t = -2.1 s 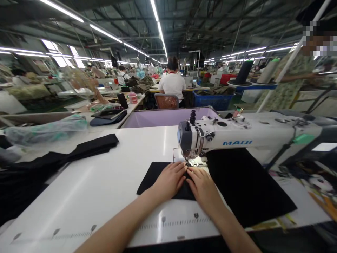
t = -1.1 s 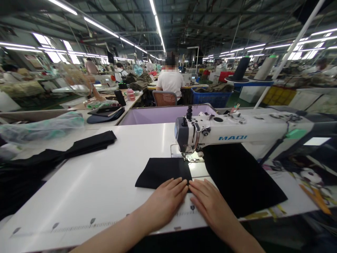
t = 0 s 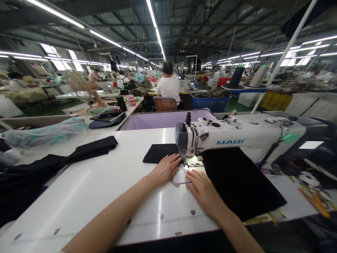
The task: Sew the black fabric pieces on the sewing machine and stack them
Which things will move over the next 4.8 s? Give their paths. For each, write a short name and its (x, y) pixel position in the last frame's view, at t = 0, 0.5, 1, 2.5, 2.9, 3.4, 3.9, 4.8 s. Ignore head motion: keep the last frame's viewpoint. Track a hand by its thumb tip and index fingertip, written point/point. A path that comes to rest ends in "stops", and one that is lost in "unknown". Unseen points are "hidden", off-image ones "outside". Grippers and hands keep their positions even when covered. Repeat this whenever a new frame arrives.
black fabric piece: (162, 153) (151, 159) (163, 175) (162, 177) (166, 177) (165, 160) (162, 154) (130, 156)
left hand: (178, 167)/(182, 159) (163, 168)/(169, 163) (151, 162)/(154, 147) (184, 179)/(186, 167) (184, 204)/(192, 194) (181, 181)/(186, 174) (179, 168)/(183, 163) (162, 174)/(169, 159)
right hand: (188, 184)/(184, 176) (192, 185)/(190, 180) (200, 180)/(197, 172) (186, 183)/(183, 174) (193, 205)/(189, 192) (188, 182)/(185, 179) (201, 174)/(199, 173) (198, 191)/(199, 201)

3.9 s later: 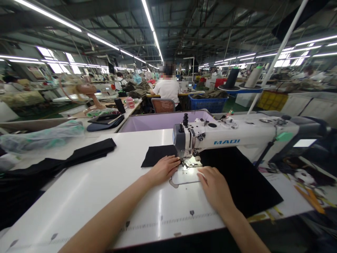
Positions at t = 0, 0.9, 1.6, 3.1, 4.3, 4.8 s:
black fabric piece: (161, 155) (127, 157) stops
black fabric piece: hidden (221, 189) (179, 191) (176, 192) (163, 184) (162, 182)
left hand: (178, 169)/(182, 164) (160, 175)/(167, 160) (160, 195)/(167, 192) (156, 180)/(152, 183) (179, 180)/(186, 171) (179, 177)/(186, 169)
right hand: (200, 174)/(198, 173) (197, 191)/(198, 201) (203, 214)/(191, 210) (196, 187)/(193, 187) (186, 181)/(182, 176) (186, 179)/(182, 173)

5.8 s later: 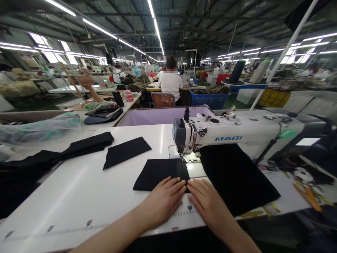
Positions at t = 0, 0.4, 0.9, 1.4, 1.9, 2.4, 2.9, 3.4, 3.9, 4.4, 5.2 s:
black fabric piece: (162, 174) (160, 159) (159, 151) (153, 155) (163, 169) (160, 182) (158, 177) (158, 177) (162, 177) (162, 162) (157, 152)
left hand: (182, 201)/(189, 190) (178, 180)/(184, 173) (176, 166)/(181, 160) (163, 163)/(169, 158) (149, 154)/(147, 138) (167, 186)/(173, 176) (179, 177)/(183, 166) (180, 176)/(183, 166) (181, 200)/(189, 191) (179, 182)/(185, 175) (175, 166)/(178, 156)
right hand: (191, 197)/(186, 188) (186, 180)/(183, 175) (185, 176)/(182, 171) (188, 185)/(187, 176) (195, 180)/(191, 172) (178, 188)/(178, 178) (184, 180)/(181, 172) (186, 178)/(182, 172) (191, 196)/(186, 187) (188, 180)/(184, 177) (209, 172)/(214, 171)

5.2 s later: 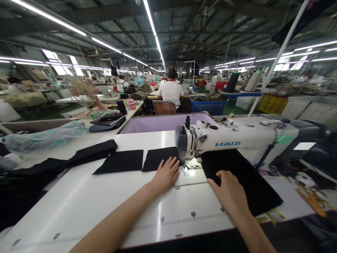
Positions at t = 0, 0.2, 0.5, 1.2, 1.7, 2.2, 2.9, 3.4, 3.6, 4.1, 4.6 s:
black fabric piece: (161, 158) (159, 158) (145, 158) (138, 160) stops
black fabric piece: (240, 179) (239, 181) (239, 181) (223, 193) (223, 198) (223, 199) (223, 203) (174, 199) (170, 193) (174, 199) (175, 198)
left hand: (178, 172)/(180, 162) (179, 174)/(180, 163) (162, 173)/(161, 161) (194, 193)/(208, 177) (208, 224)/(214, 209) (202, 216)/(205, 224) (187, 213)/(199, 209) (147, 203)/(149, 209) (154, 194)/(147, 203) (157, 193)/(154, 199) (157, 191)/(154, 197)
right hand: (211, 178)/(216, 176) (213, 175)/(217, 183) (219, 172)/(221, 179) (212, 181)/(213, 190) (236, 179)/(235, 176) (239, 176)/(242, 175) (255, 166)/(254, 166) outside/(184, 218) (187, 200)/(187, 181) (193, 200)/(189, 198) (193, 198)/(190, 196)

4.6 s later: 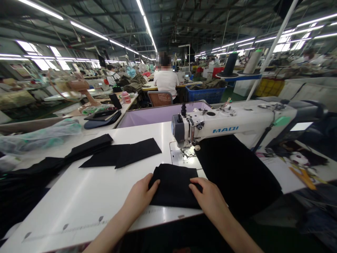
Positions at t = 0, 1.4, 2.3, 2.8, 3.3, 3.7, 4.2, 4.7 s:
black fabric piece: (175, 185) (163, 175) (162, 171) (164, 168) (161, 157) (162, 148) (160, 148) (147, 160)
left hand: (157, 180)/(155, 186) (181, 174)/(184, 162) (180, 171)/(183, 159) (182, 188)/(191, 179) (182, 175)/(187, 169) (180, 162)/(184, 159) (177, 160)/(175, 150) (162, 151)/(165, 151)
right hand: (193, 184)/(189, 182) (186, 171)/(182, 165) (186, 169)/(182, 162) (191, 182)/(186, 176) (188, 170)/(183, 169) (186, 163)/(183, 163) (189, 176)/(184, 169) (188, 177)/(184, 170)

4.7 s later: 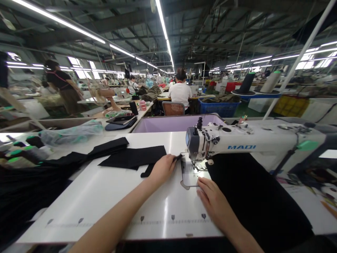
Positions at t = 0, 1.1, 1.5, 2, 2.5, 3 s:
black fabric piece: (160, 166) (174, 184) (174, 180) (173, 179) (174, 169) (173, 156)
left hand: (174, 159)/(177, 159) (194, 186)/(196, 173) (194, 182)/(197, 171) (193, 183)/(196, 170) (193, 192)/(198, 186) (191, 172)/(195, 169)
right hand: (200, 190)/(195, 183) (197, 187)/(195, 179) (198, 184)/(194, 176) (198, 185)/(195, 177) (201, 191)/(196, 185) (197, 176)/(194, 175)

